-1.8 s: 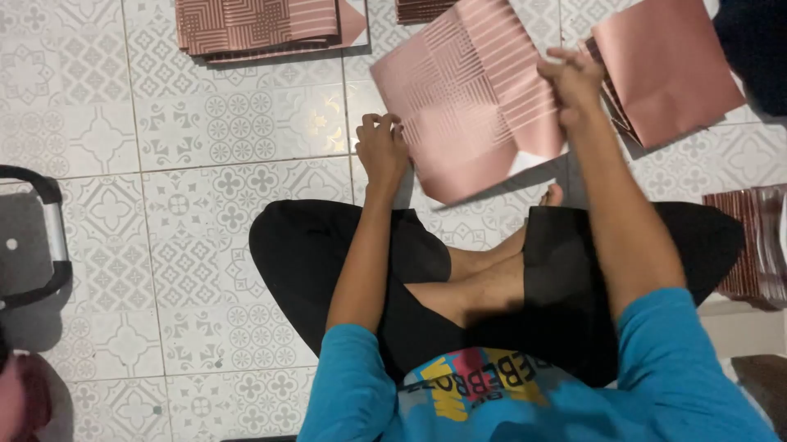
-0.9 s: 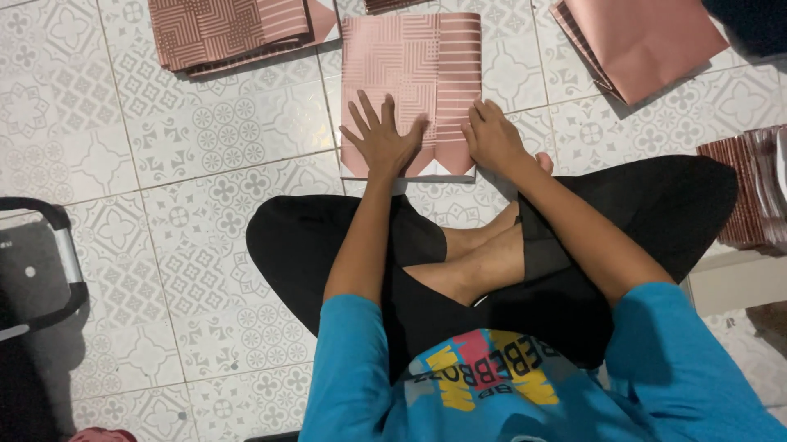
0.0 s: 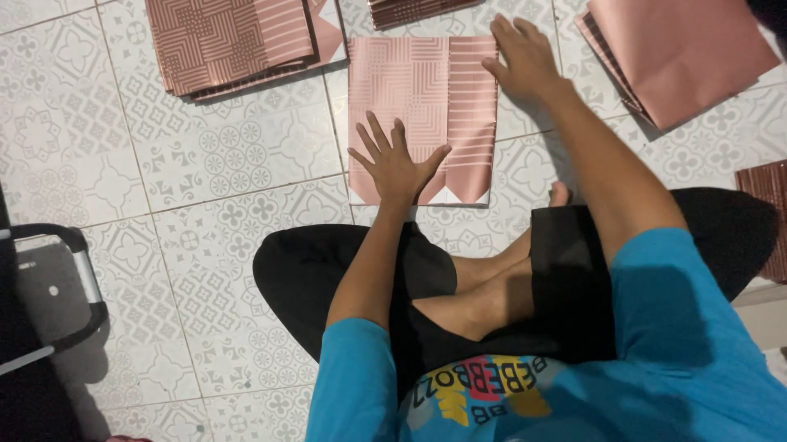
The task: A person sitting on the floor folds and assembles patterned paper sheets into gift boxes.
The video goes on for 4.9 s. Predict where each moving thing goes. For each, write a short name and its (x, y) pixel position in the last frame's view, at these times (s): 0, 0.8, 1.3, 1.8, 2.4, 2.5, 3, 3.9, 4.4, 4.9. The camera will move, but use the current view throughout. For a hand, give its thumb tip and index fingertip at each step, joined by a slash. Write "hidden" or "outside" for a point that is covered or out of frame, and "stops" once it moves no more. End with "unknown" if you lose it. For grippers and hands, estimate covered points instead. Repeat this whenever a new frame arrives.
pink patterned paper gift bag: (422, 120) (425, 121) (427, 121) (450, 113) (452, 113) (456, 116) (453, 120) (448, 117) (453, 114) (455, 117)
left hand: (451, 152)/(395, 120) (453, 152)/(397, 121) (394, 138)/(382, 116) (386, 135)/(390, 135) (394, 124)/(399, 117) (401, 126)/(407, 121) (409, 133)/(404, 118) (419, 141)/(417, 139) (421, 145)/(410, 125) (424, 146)/(421, 137)
right hand: (488, 63)/(495, 22) (489, 198)/(476, 132) (486, 162)/(500, 104) (524, 105)/(517, 92) (499, 117)/(506, 89) (507, 113)/(505, 98) (499, 115)/(506, 98) (475, 124)/(497, 84) (434, 159)/(416, 132) (419, 119)/(407, 82)

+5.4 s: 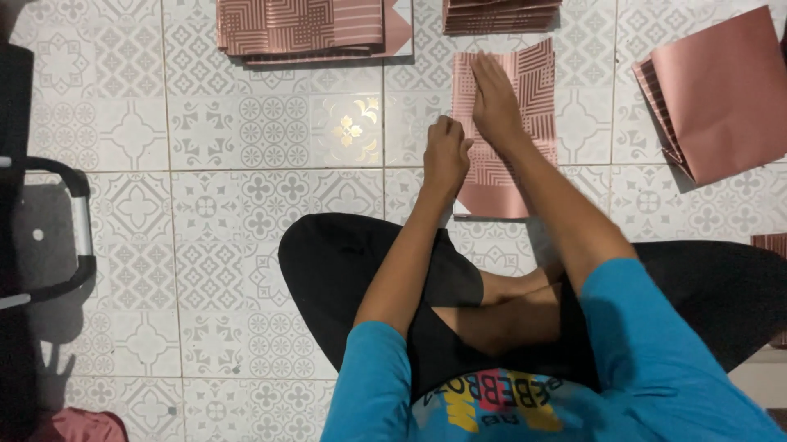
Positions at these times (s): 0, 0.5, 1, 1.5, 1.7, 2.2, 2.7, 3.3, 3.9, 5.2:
pink patterned paper gift bag: (505, 133) (506, 127) (502, 127) (502, 130) (504, 135) (503, 135) (500, 134) (482, 121) (467, 134) (467, 134)
left hand: (466, 143)/(464, 133) (451, 132)/(454, 113) (458, 128)/(451, 102) (464, 127)/(463, 109) (458, 123)/(464, 115) (462, 120)/(462, 121) (469, 138)/(462, 106) (464, 151)/(461, 123) (482, 158)/(474, 128) (477, 154)/(474, 121)
right hand: (479, 85)/(472, 58) (477, 109)/(470, 75) (461, 118)/(466, 78) (472, 110)/(467, 70) (473, 104)/(464, 84) (465, 175)/(464, 130) (458, 230)/(454, 180) (477, 159)/(485, 129) (482, 165)/(490, 133) (484, 215)/(476, 156)

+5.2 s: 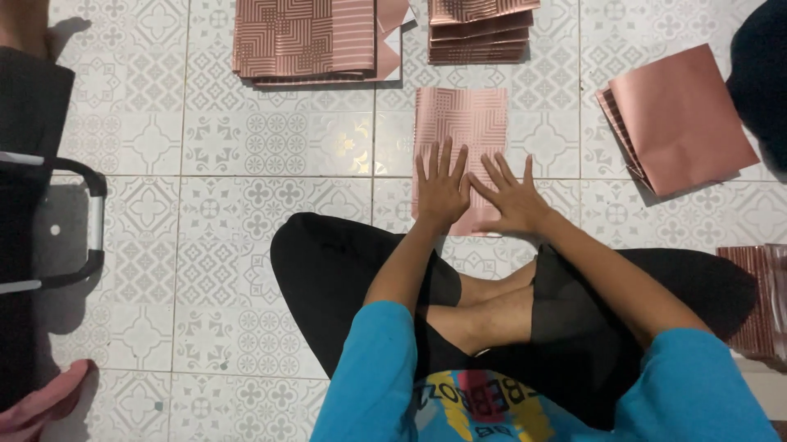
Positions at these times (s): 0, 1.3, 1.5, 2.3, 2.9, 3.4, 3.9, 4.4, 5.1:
pink patterned paper gift bag: (460, 157) (525, 146) (519, 207) (518, 161) (503, 176) (523, 143) (534, 154) (530, 167) (516, 170)
left hand: (469, 175)/(466, 147) (457, 214)/(453, 196) (435, 189)/(457, 178) (476, 170)/(468, 152) (535, 195)/(475, 146) (520, 160)/(524, 137) (499, 202)/(519, 180) (500, 200)/(496, 182) (487, 183)/(492, 171)
right hand: (475, 230)/(468, 177) (548, 193)/(563, 172) (574, 191)/(566, 186) (551, 174)/(606, 124) (522, 237)/(516, 169) (538, 192)/(547, 179) (557, 200)/(540, 195) (553, 215)/(535, 209) (546, 200)/(542, 168)

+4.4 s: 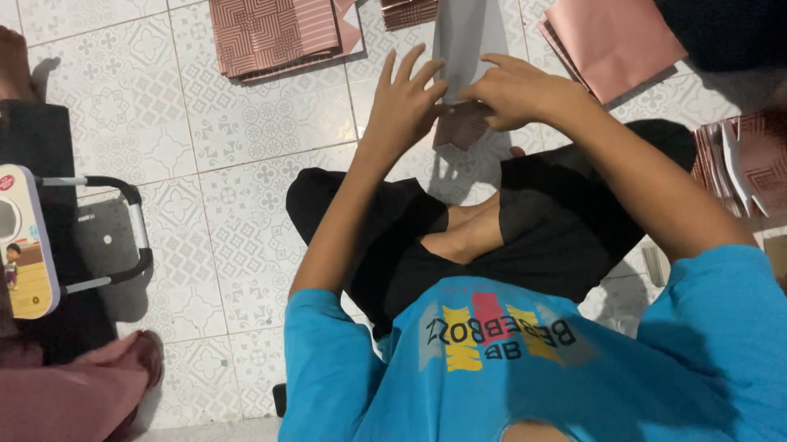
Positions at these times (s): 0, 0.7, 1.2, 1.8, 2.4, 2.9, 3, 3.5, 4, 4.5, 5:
pink patterned paper gift bag: (467, 71) (457, 79) (467, 72) (478, 72) (480, 63) (472, 66) (465, 65) (462, 65) (454, 63) (481, 61) (461, 62)
left hand: (446, 109)/(438, 90) (433, 97)/(435, 83) (467, 138)/(464, 99) (467, 135)/(474, 100) (463, 128)/(473, 111) (471, 132)/(470, 126) (468, 135)/(472, 123) (460, 135)/(462, 129) (476, 124)/(478, 111) (446, 83)/(455, 59) (433, 104)/(431, 100)
right hand: (498, 116)/(481, 114) (490, 104)/(482, 75) (504, 111)/(479, 72) (515, 119)/(484, 78) (491, 126)/(483, 111) (486, 134)/(479, 128) (490, 130)/(476, 129) (485, 120)/(469, 120) (494, 120)/(485, 114) (478, 131)/(484, 119) (453, 116)/(462, 99)

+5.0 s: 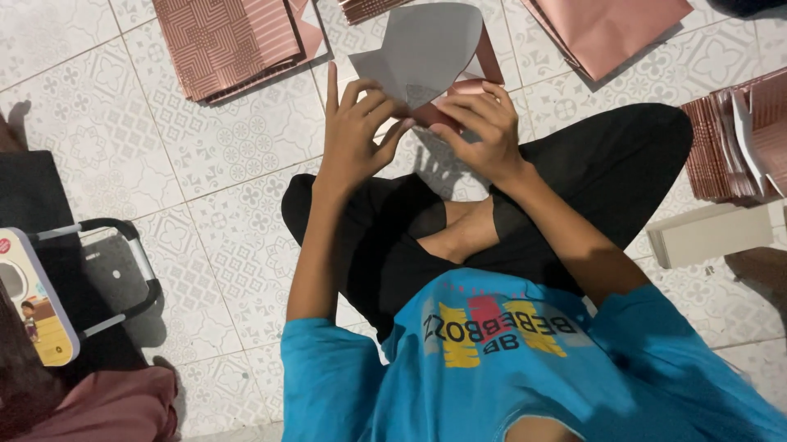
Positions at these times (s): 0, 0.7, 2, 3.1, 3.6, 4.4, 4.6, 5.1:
pink patterned paper gift bag: (430, 69) (429, 62) (397, 82) (395, 85) (411, 71) (445, 44) (447, 45) (455, 45)
left hand: (407, 119)/(404, 116) (418, 123)/(424, 100) (423, 122)/(421, 126) (417, 124)/(422, 132) (433, 121)/(408, 119) (450, 127)/(439, 107) (443, 123)/(439, 111) (441, 124)/(444, 116)
right hand: (432, 126)/(438, 107) (431, 121)/(430, 115) (439, 131)/(437, 127) (456, 125)/(459, 121) (434, 145)/(442, 151) (469, 110)/(455, 92) (464, 111)/(454, 99) (458, 106)/(455, 103)

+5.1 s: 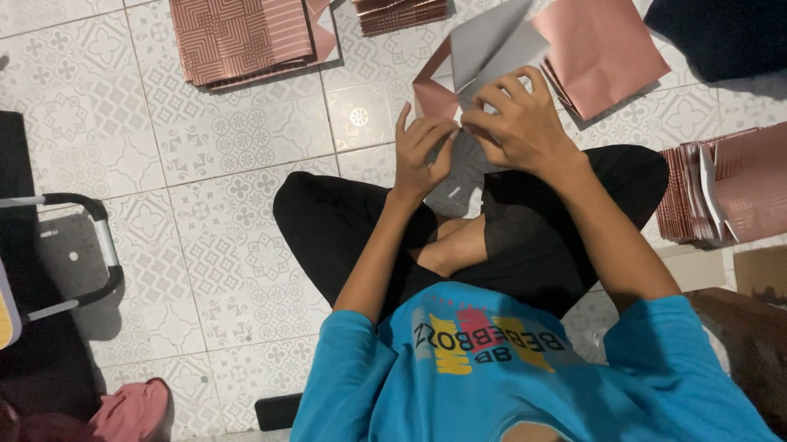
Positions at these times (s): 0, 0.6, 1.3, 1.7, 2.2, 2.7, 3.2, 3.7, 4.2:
pink patterned paper gift bag: (477, 66) (496, 89) (489, 89) (474, 98) (429, 119) (443, 115) (439, 125) (432, 130) (433, 128)
left hand: (453, 137)/(457, 130) (438, 143)/(443, 140) (433, 147)/(439, 142) (445, 152)/(408, 105) (453, 146)/(446, 100) (459, 146)/(454, 87) (463, 156)/(453, 75) (474, 157)/(469, 103) (466, 144)/(455, 98)
right hand: (473, 122)/(471, 119) (462, 135)/(461, 128) (469, 124)/(489, 120) (479, 124)/(503, 125) (474, 123)/(488, 111) (470, 104)/(472, 102) (477, 115)/(475, 105) (485, 80)/(486, 87) (483, 108)/(483, 100)

